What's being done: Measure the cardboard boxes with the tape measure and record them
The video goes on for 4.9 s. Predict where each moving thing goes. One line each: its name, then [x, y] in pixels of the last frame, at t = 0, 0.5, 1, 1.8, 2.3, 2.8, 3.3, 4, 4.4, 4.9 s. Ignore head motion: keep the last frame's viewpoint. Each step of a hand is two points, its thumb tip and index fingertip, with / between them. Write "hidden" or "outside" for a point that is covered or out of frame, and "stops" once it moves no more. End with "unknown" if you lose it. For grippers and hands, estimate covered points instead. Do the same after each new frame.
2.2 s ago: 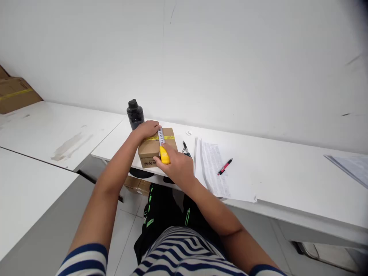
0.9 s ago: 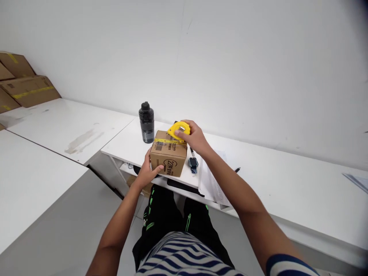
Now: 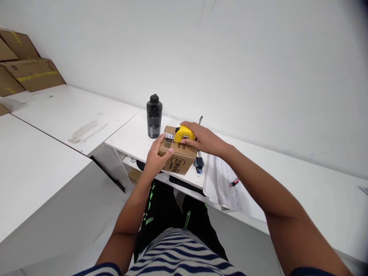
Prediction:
small cardboard box with yellow tape: [178, 152] [178, 150] [177, 149] [176, 144] stops
yellow tape measure: [185, 135] [217, 142] [221, 142] [216, 175] [235, 191] stops
red pen: [235, 182] [235, 182] [235, 182] [235, 182] [245, 174] [279, 191] [270, 186] stops
left hand: [171, 149]/[165, 134] [172, 149]/[166, 136] [171, 148]/[167, 134] [212, 196]/[195, 160] [241, 192]/[228, 187] [239, 193]/[231, 189] [241, 195]/[233, 189] stops
right hand: [180, 140]/[176, 126] [217, 148]/[213, 132] [218, 148]/[216, 132] [216, 188]/[229, 166] [252, 174]/[248, 167] [257, 176]/[258, 181] [248, 176]/[259, 188] [248, 175]/[251, 187] stops

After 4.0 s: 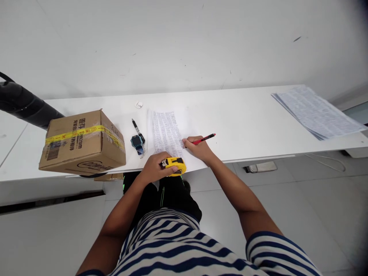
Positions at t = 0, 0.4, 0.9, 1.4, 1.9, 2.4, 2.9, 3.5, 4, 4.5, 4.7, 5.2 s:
yellow tape measure: [174, 166] [174, 166] [173, 166] [173, 166] [175, 169] [154, 189] [56, 174] [109, 131] [96, 135] [83, 199] [81, 187] [76, 179]
red pen: [201, 140] [201, 140] [201, 140] [201, 140] [200, 145] [175, 143] stops
left hand: [177, 167]/[172, 164] [177, 167]/[172, 163] [177, 167]/[172, 164] [177, 168]/[172, 164] [177, 174]/[171, 167] [159, 199]/[152, 185] [1, 218]/[67, 181] [46, 148]/[48, 161] [11, 159]/[13, 177] [58, 105]/[55, 117] [76, 116]/[71, 126] [78, 119]/[75, 129]
right hand: [182, 140]/[188, 149] [181, 140]/[190, 150] [183, 140]/[190, 150] [184, 140]/[190, 149] [185, 137]/[184, 138] [177, 141]/[180, 129] [59, 200]/[39, 145] [102, 140]/[106, 117] [97, 150]/[95, 120] [55, 221]/[28, 226] [29, 215]/[15, 204] [30, 199]/[22, 187]

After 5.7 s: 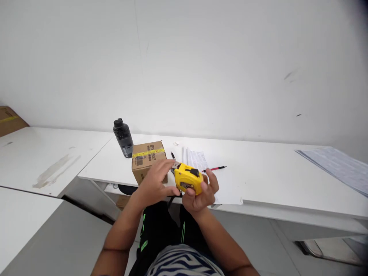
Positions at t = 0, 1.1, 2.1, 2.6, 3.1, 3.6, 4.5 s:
small cardboard box with yellow tape: [148, 159] [146, 175] [148, 175] [148, 168] [148, 167] [147, 167] [144, 163]
yellow tape measure: [189, 178] [125, 153] [133, 155] [177, 159] [176, 158] [175, 156] [174, 152]
left hand: [181, 192]/[178, 162] [129, 170]/[120, 159] [133, 170]/[129, 158] [133, 168]/[131, 156] [132, 168]/[131, 156] [132, 168]/[131, 155] [132, 163]/[128, 152]
right hand: [188, 190]/[201, 184] [127, 160]/[116, 146] [136, 161]/[126, 153] [179, 163]/[171, 153] [177, 164]/[167, 149] [173, 164]/[166, 144] [218, 170]/[220, 165]

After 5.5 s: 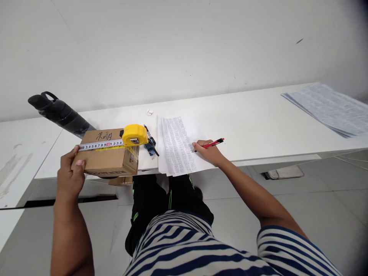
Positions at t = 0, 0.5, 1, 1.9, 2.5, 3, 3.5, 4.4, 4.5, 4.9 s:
small cardboard box with yellow tape: [108, 153] [107, 152] [107, 153] [107, 152] [107, 152] [107, 152] [108, 151] [108, 162] [110, 161] [112, 160]
yellow tape measure: [135, 135] [135, 135] [135, 135] [135, 135] [135, 135] [135, 135] [135, 135] [128, 140] [123, 144] [141, 134]
red pen: [210, 144] [210, 145] [211, 144] [211, 144] [212, 143] [211, 143] [212, 145] [184, 145] stops
left hand: [82, 160]/[76, 147] [83, 158]/[78, 146] [81, 161]/[76, 150] [82, 160]/[77, 148] [82, 161]/[77, 147] [83, 162]/[78, 147] [83, 161]/[78, 147] [82, 165]/[71, 152] [82, 163]/[66, 154] [78, 161]/[89, 157]
right hand: [193, 144]/[195, 153] [193, 144]/[197, 153] [194, 143]/[198, 153] [195, 144]/[198, 153] [196, 143]/[200, 152] [195, 143]/[197, 153] [196, 139]/[193, 147] [121, 153]/[120, 134] [116, 157]/[117, 138] [131, 144]/[143, 129]

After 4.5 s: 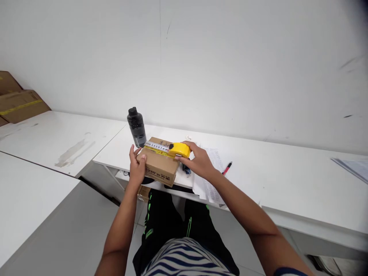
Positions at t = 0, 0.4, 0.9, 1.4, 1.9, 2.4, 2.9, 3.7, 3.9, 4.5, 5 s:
small cardboard box with yellow tape: [161, 161] [162, 160] [166, 158] [170, 156] [170, 156] [170, 156] [170, 156] [150, 159] [150, 161] [154, 167] [157, 161]
yellow tape measure: [179, 150] [195, 147] [194, 152] [191, 175] [177, 192] [173, 173] [175, 171] [184, 142] [158, 138] [146, 144] [182, 156]
left hand: [144, 155]/[134, 145] [142, 152]/[145, 152] [154, 161]/[146, 151] [181, 162]/[176, 175] [170, 129]/[166, 135] [175, 139]/[168, 145] [174, 127]/[173, 133] [146, 173]/[136, 153] [128, 165]/[126, 149] [139, 157]/[137, 147] [140, 153]/[141, 146]
right hand: [177, 158]/[179, 145] [191, 152]/[200, 144] [191, 157]/[201, 148] [181, 182]/[198, 174] [169, 197]/[182, 181] [167, 176]/[171, 165] [171, 174]/[171, 163] [181, 143]/[185, 132] [153, 143]/[159, 119] [149, 150]/[135, 134] [184, 161]/[172, 143]

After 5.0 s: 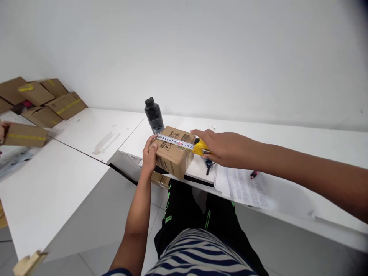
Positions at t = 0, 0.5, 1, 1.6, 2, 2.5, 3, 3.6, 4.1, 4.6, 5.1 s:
small cardboard box with yellow tape: [173, 152] [176, 150] [175, 152] [173, 152] [173, 152] [176, 148] [178, 145] stops
yellow tape measure: [201, 147] [235, 159] [223, 154] [205, 138] [199, 137] [201, 132] stops
red pen: [254, 174] [254, 174] [254, 174] [254, 174] [254, 174] [261, 166] [314, 185] [308, 184] [308, 183] [309, 183] [311, 185]
right hand: [203, 153]/[190, 133] [238, 167]/[226, 143] [224, 161]/[215, 137] [203, 147]/[199, 118] [199, 145]/[197, 118] [276, 163]/[262, 157] [284, 172]/[287, 178] [275, 173]/[276, 186] [276, 173]/[275, 185] [276, 174]/[278, 186] [278, 175]/[278, 187]

